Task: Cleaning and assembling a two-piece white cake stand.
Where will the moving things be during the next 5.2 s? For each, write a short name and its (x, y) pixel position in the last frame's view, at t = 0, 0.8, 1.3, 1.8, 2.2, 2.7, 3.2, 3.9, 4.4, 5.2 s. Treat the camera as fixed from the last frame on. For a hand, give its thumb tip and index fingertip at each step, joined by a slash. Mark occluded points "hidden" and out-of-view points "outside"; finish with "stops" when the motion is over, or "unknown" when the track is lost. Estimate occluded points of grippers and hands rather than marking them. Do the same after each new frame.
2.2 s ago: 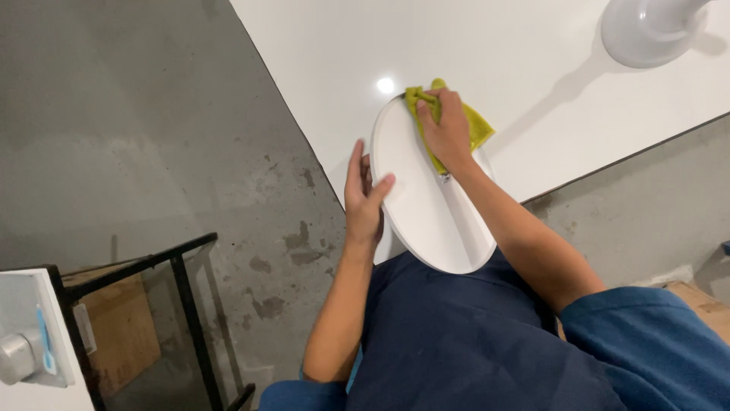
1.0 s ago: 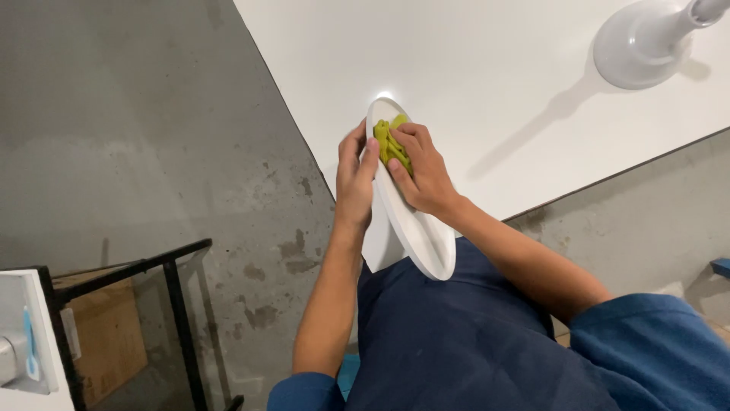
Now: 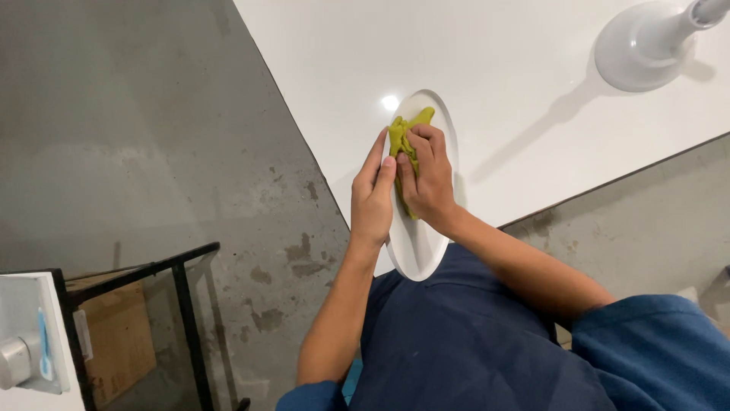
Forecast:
round white cake stand plate: (420, 185) (427, 183) (425, 188) (428, 187) (433, 198) (426, 198) (431, 186) (415, 194) (422, 190) (413, 187)
yellow-green cleaning cloth: (405, 148) (431, 125) (439, 143) (421, 126) (466, 146) (460, 150) (426, 127) (468, 162) (431, 126) (402, 209)
left hand: (388, 156)/(387, 129) (405, 160)/(395, 125) (420, 158)/(410, 122) (389, 171)/(378, 140) (375, 212)/(359, 188) (360, 141)/(371, 136) (388, 158)/(382, 138) (370, 123)/(379, 136) (390, 143)/(390, 136) (352, 167)/(359, 160)
right hand: (404, 153)/(406, 132) (427, 128)/(429, 112) (438, 128)/(440, 128) (414, 120)/(418, 104) (450, 134)/(456, 126) (445, 140)/(453, 130) (415, 132)/(418, 116) (458, 154)/(464, 142) (425, 130)/(427, 113) (392, 249)/(382, 231)

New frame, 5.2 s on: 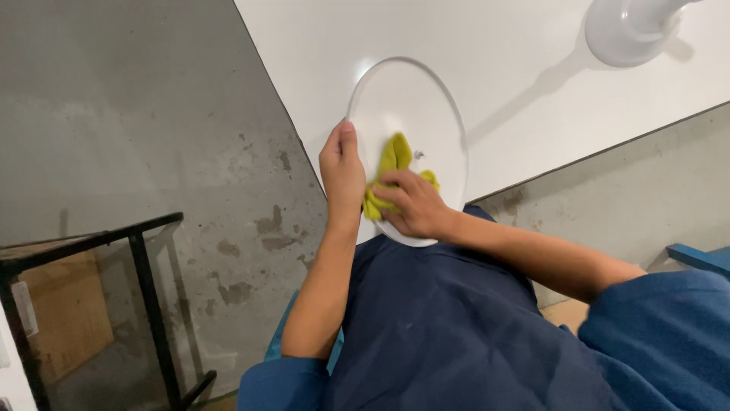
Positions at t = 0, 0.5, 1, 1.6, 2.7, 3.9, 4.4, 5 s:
round white cake stand plate: (407, 151) (405, 141) (409, 146) (406, 154) (396, 141) (397, 147) (404, 143) (395, 137)
yellow-green cleaning cloth: (395, 175) (438, 88) (416, 170) (450, 117) (465, 216) (447, 110) (443, 153) (458, 140)
left hand: (345, 126)/(351, 120) (353, 140)/(350, 127) (347, 153)/(353, 147) (340, 159)/(346, 150) (351, 141)/(336, 120) (362, 150)/(352, 124) (368, 149)/(357, 124) (371, 152)/(356, 121)
right hand: (382, 217)/(374, 196) (438, 86)/(442, 71) (404, 188)/(407, 165) (437, 106)/(440, 89) (444, 218)/(443, 212) (444, 90)/(448, 79) (451, 130)/(454, 122) (471, 107)/(459, 110)

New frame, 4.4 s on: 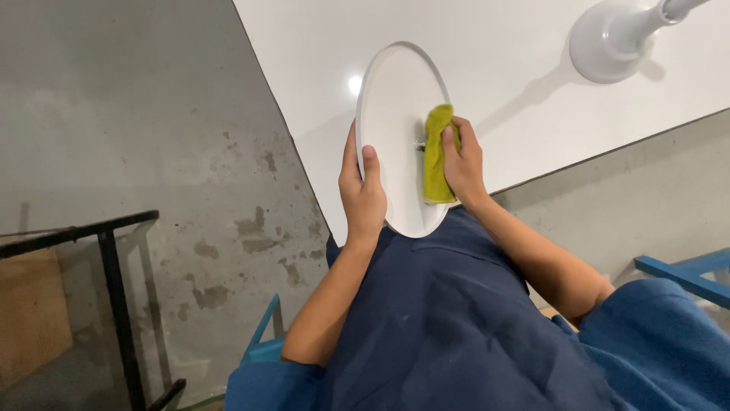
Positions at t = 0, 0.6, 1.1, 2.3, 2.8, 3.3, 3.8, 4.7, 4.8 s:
round white cake stand plate: (406, 139) (398, 132) (421, 170) (367, 108) (361, 111) (359, 116) (371, 122) (358, 140) (354, 143)
yellow-green cleaning cloth: (439, 154) (453, 144) (510, 148) (366, 159) (415, 119) (412, 94) (339, 122) (369, 66) (420, 75)
left hand: (370, 142)/(359, 118) (374, 145)/(359, 114) (430, 219)/(443, 196) (323, 149)/(324, 136) (306, 155)/(308, 140) (308, 153)/(316, 139) (307, 148)/(318, 136) (303, 150)/(314, 145) (301, 171)/(308, 165)
right hand: (448, 132)/(451, 124) (468, 111)/(456, 114) (538, 109)/(481, 116) (372, 170)/(353, 147) (392, 126)/(406, 99) (399, 85)/(403, 66) (326, 146)/(311, 118) (361, 66)/(363, 42) (418, 52)/(421, 45)

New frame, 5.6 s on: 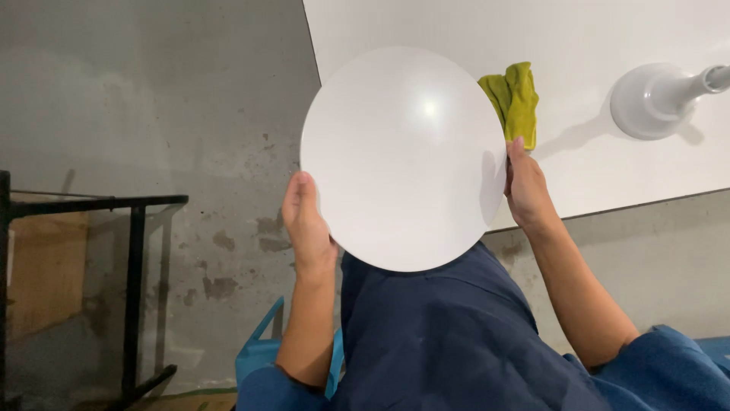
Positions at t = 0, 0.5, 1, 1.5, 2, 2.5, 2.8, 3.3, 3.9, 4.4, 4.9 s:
round white cake stand plate: (403, 159) (453, 169) (439, 232) (426, 147) (379, 102) (364, 126) (376, 118) (399, 87) stops
yellow-green cleaning cloth: (512, 105) (512, 105) (512, 105) (512, 105) (512, 105) (508, 97) (517, 128) (629, 196) (684, 243) outside (700, 61)
white cake stand pedestal: (671, 95) (671, 95) (671, 95) (671, 95) (671, 95) (671, 95) (671, 95) (671, 95) (690, 88) (680, 129) (588, 172)
left hand: (303, 175)/(323, 165) (361, 186)/(362, 168) (290, 211)/(335, 166) (321, 161)/(337, 146) (313, 112)/(313, 108) (308, 135)/(306, 132) (316, 128)/(312, 125) (461, 107)/(454, 97) (690, 103)/(696, 65) (696, 118)/(683, 130) (604, 170)/(602, 179)
right hand: (519, 141)/(491, 156) (568, 190)/(538, 176) (578, 277)/(552, 212) (554, 150)/(538, 135) (466, 74)/(468, 72) (474, 127)/(489, 79) (535, 139)/(538, 122) (637, 188)/(617, 168) (720, 255)/(695, 226) outside outside/(711, 24)

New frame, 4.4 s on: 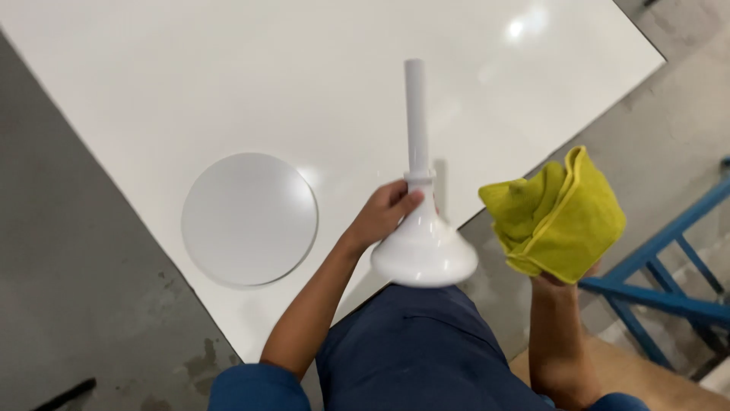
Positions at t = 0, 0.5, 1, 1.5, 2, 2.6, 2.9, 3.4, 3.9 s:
yellow-green cleaning cloth: (555, 217) (353, 203) (335, 221) (335, 205) (327, 227) (344, 248) (404, 238) (296, 302) (335, 274)
white cake stand pedestal: (421, 200) (352, 292) (331, 293) (337, 280) (333, 272) (313, 272) (282, 286) (301, 294) (306, 305)
left hand: (421, 192)/(429, 193) (361, 287)/(380, 276) (353, 301)/(339, 280) (356, 281)/(342, 263) (359, 285)/(338, 260) (337, 275)/(319, 260) (313, 280)/(283, 259) (325, 292)/(307, 271) (325, 305)/(313, 284)
right hand: (529, 239)/(495, 211) (408, 168)/(364, 155) (341, 198)/(337, 192) (335, 179)/(330, 161) (327, 222)/(333, 198) (327, 265)/(331, 252) (413, 238)/(409, 217) (332, 343)/(305, 248) (333, 274)/(375, 268)

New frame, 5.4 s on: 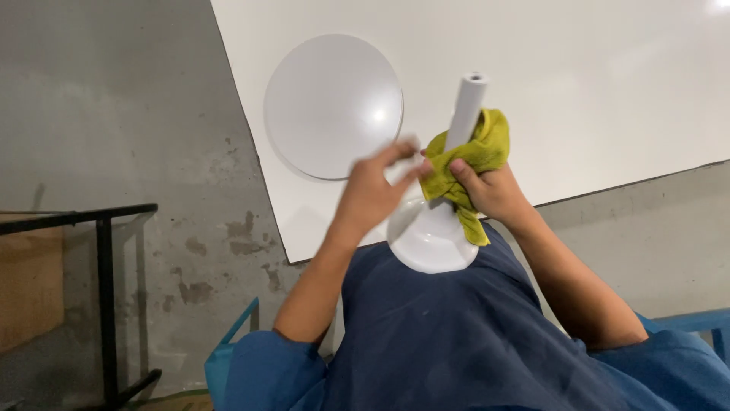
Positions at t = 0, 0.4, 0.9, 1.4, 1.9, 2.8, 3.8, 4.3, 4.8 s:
yellow-green cleaning cloth: (468, 167) (503, 166) (525, 183) (519, 190) (467, 193) (475, 206) (472, 194) (459, 217) (479, 201)
white cake stand pedestal: (447, 183) (421, 192) (422, 175) (443, 164) (443, 163) (441, 160) (473, 154) (459, 166) (467, 166)
left hand: (429, 166)/(417, 142) (432, 116)/(445, 131) (381, 97)/(388, 130) (480, 159)/(467, 159) (478, 175)/(464, 152) (466, 169)/(458, 142) (498, 155)/(493, 138) (491, 175)/(485, 150) (475, 190)/(470, 157)
right hand: (451, 163)/(443, 147) (495, 161)/(487, 143) (532, 172)/(525, 162) (521, 186)/(537, 160) (466, 180)/(466, 161) (478, 196)/(477, 184) (477, 169)/(480, 158) (444, 192)/(442, 183) (478, 184)/(483, 171)

